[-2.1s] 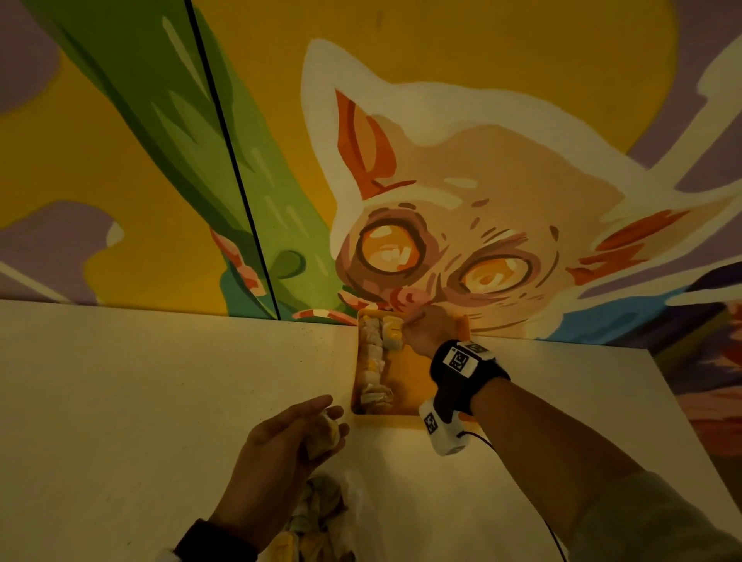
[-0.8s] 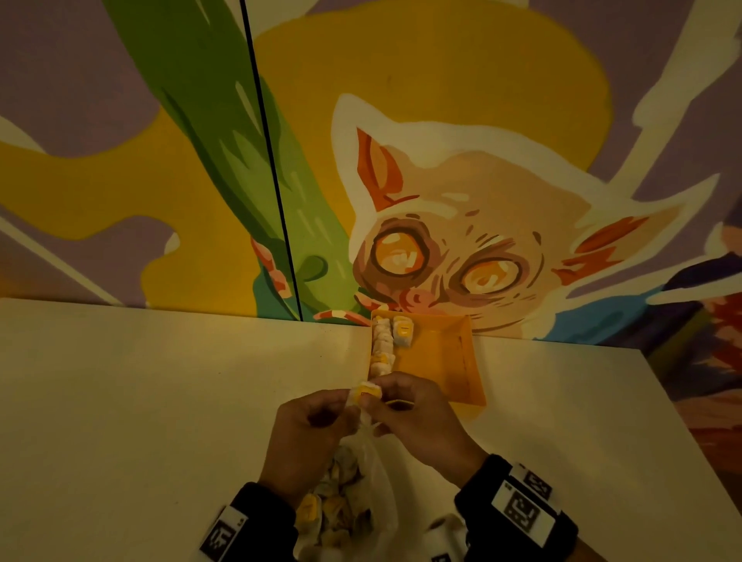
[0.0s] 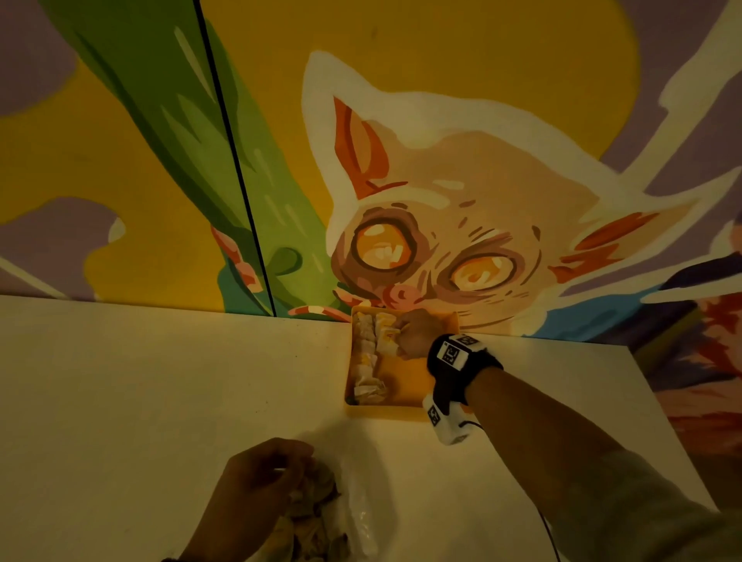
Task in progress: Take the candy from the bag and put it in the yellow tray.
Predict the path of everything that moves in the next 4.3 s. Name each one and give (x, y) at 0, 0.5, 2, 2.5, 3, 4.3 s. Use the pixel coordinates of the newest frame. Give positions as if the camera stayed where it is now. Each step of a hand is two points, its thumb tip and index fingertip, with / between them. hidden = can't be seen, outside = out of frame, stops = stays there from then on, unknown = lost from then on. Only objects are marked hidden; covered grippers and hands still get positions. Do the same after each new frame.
white and yellow wrapped candy: (388, 341) (387, 337) (389, 371) stops
left hand: (298, 461)/(312, 459) (310, 466)/(324, 464) (311, 533)/(323, 514) (288, 530)/(308, 526) (300, 513)/(321, 524) (329, 506)/(331, 525)
right hand: (393, 339)/(391, 332) (397, 337)/(392, 328) (325, 558)/(324, 523) (296, 540)/(298, 516) (306, 538)/(298, 533) (333, 481)/(333, 467)

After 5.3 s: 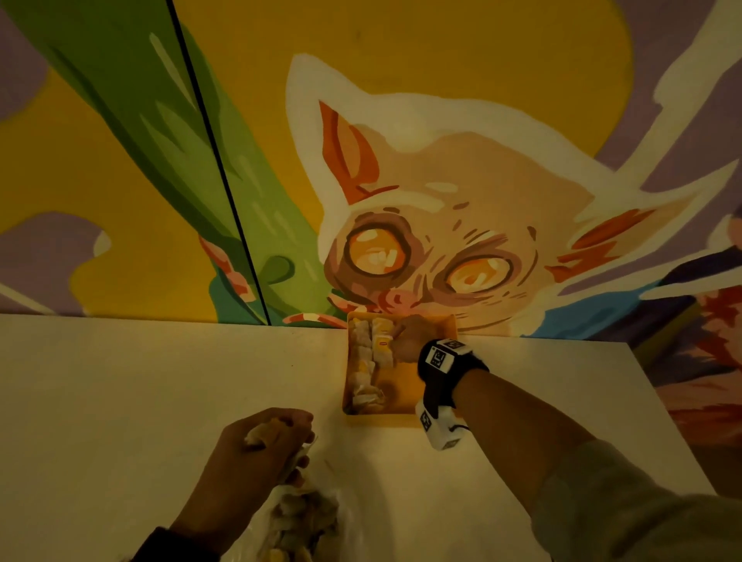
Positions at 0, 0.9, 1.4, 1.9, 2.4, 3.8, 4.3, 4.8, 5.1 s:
white and yellow wrapped candy: (384, 351) (382, 371) (382, 371) (382, 371) (382, 371) hidden hidden hidden hidden
white and yellow wrapped candy: hidden (299, 487) (317, 486) (336, 503) (335, 493) (384, 353) (383, 360) stops
white and yellow wrapped candy: hidden hidden hidden hidden hidden hidden (306, 492) (332, 545) outside
left hand: (302, 423)/(315, 427) (296, 460)/(327, 463) (297, 469)/(341, 501) (317, 490)/(331, 508) (325, 508)/(334, 508) (303, 450)/(318, 458) (287, 431)/(316, 437) (304, 476)/(336, 477) (298, 513)/(322, 501)
right hand: (395, 347)/(390, 342) (292, 494)/(299, 467) (312, 488)/(320, 488) (326, 533)/(331, 482) (341, 493)/(334, 487) (393, 353)/(388, 342) (391, 345)/(391, 339) (319, 529)/(324, 520) (346, 532)/(347, 535)

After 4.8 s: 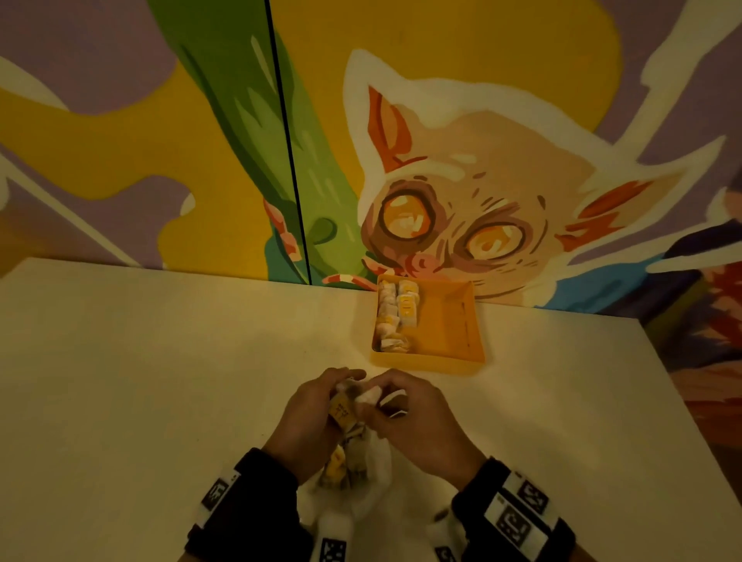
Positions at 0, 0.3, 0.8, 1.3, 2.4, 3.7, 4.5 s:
white and yellow wrapped candy: (368, 399) (365, 416) (383, 411) (374, 390) (408, 319) stops
white and yellow wrapped candy: hidden hidden hidden hidden hidden (341, 395) (384, 375)
left hand: (345, 372)/(369, 377) (339, 397)/(358, 391) (383, 412)/(387, 419) (376, 398)/(376, 401) (335, 356)/(347, 354) (330, 350)/(361, 366) (351, 392)/(355, 380)
right hand: (356, 404)/(360, 398) (376, 405)/(377, 405) (404, 392)/(391, 395) (378, 387)/(377, 386) (409, 322)/(410, 321) (345, 385)/(345, 368) (385, 366)/(389, 365)

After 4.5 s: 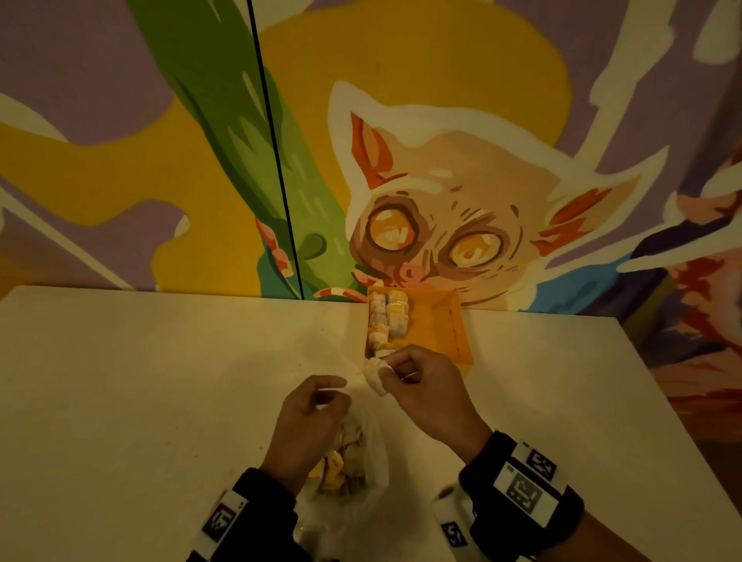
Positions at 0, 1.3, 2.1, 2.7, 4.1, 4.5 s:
white and yellow wrapped candy: (377, 374) (403, 332) (396, 329) (399, 329) (399, 329) hidden
white and yellow wrapped candy: hidden hidden (330, 389) (340, 387) (368, 388) (405, 331)
left hand: (346, 394)/(349, 383) (335, 374)/(344, 376) (334, 387)/(339, 363) (328, 367)/(346, 358) (360, 403)/(370, 399) (335, 428)/(349, 423)
right hand: (377, 367)/(381, 366) (406, 327)/(403, 323) (404, 326)/(399, 319) (350, 365)/(348, 360) (367, 380)/(369, 374) (409, 326)/(409, 323)

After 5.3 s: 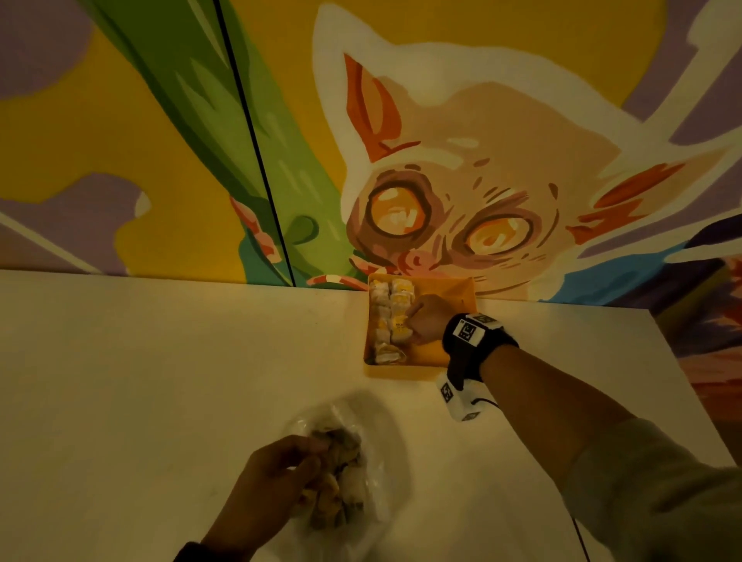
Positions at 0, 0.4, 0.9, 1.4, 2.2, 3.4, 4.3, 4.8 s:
white wrapped candy: hidden hidden hidden hidden hidden hidden (347, 484) (363, 458)
handful of wrapped candies: hidden hidden hidden hidden (317, 466) (302, 475) (282, 463) (262, 479)
left hand: (313, 462)/(325, 457) (329, 478)/(338, 440) (366, 509)/(356, 442) (357, 517)/(350, 447) (329, 475)/(327, 442) (313, 458)/(326, 447) (298, 441)/(306, 422) (286, 462)/(292, 456)
right hand: (406, 324)/(406, 320) (391, 367)/(388, 360) (387, 460)/(383, 464) (368, 493)/(359, 489) (384, 498)/(377, 482) (319, 504)/(321, 465) (328, 486)/(327, 499) (367, 465)/(346, 457)

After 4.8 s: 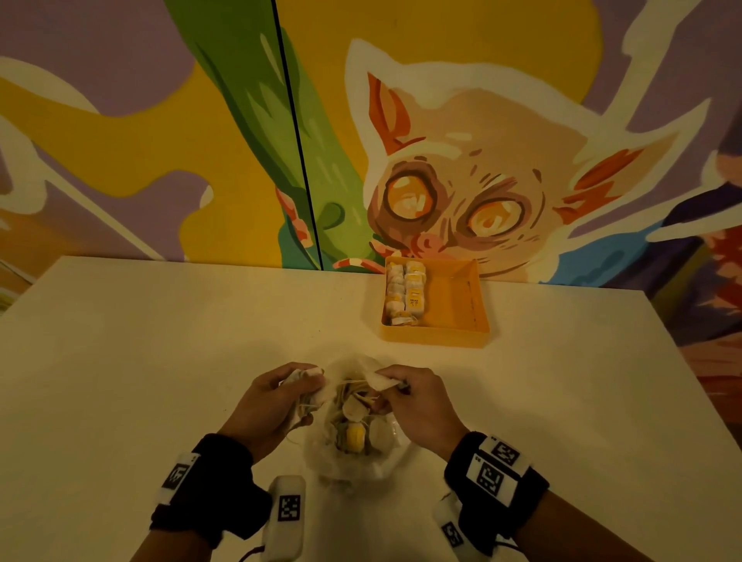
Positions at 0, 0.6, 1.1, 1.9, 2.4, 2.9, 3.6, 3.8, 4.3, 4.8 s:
white wrapped candy: (381, 381) (378, 375) (382, 341) (364, 347) (367, 368) (364, 372) (382, 342) (378, 345) (398, 315) (401, 315)
handful of wrapped candies: (304, 388) (311, 390) (317, 392) (335, 378) (327, 362) (316, 360) (322, 341) (346, 347) (340, 351) (348, 364)
left hand: (322, 376)/(326, 375) (328, 375)/(331, 382) (329, 394)/(335, 383) (344, 361)/(356, 353) (355, 358)/(354, 344) (332, 347)/(336, 343) (351, 342)/(359, 323) (379, 360)/(389, 338) (370, 349)/(378, 353) (382, 361)/(392, 365)
right hand: (385, 387)/(368, 380) (366, 372)/(359, 387) (373, 339)/(360, 345) (357, 339)/(342, 353) (351, 386)/(337, 338) (358, 364)/(355, 364) (376, 336)/(369, 331) (374, 334)/(366, 332) (399, 303)/(388, 302) (403, 305)/(398, 300)

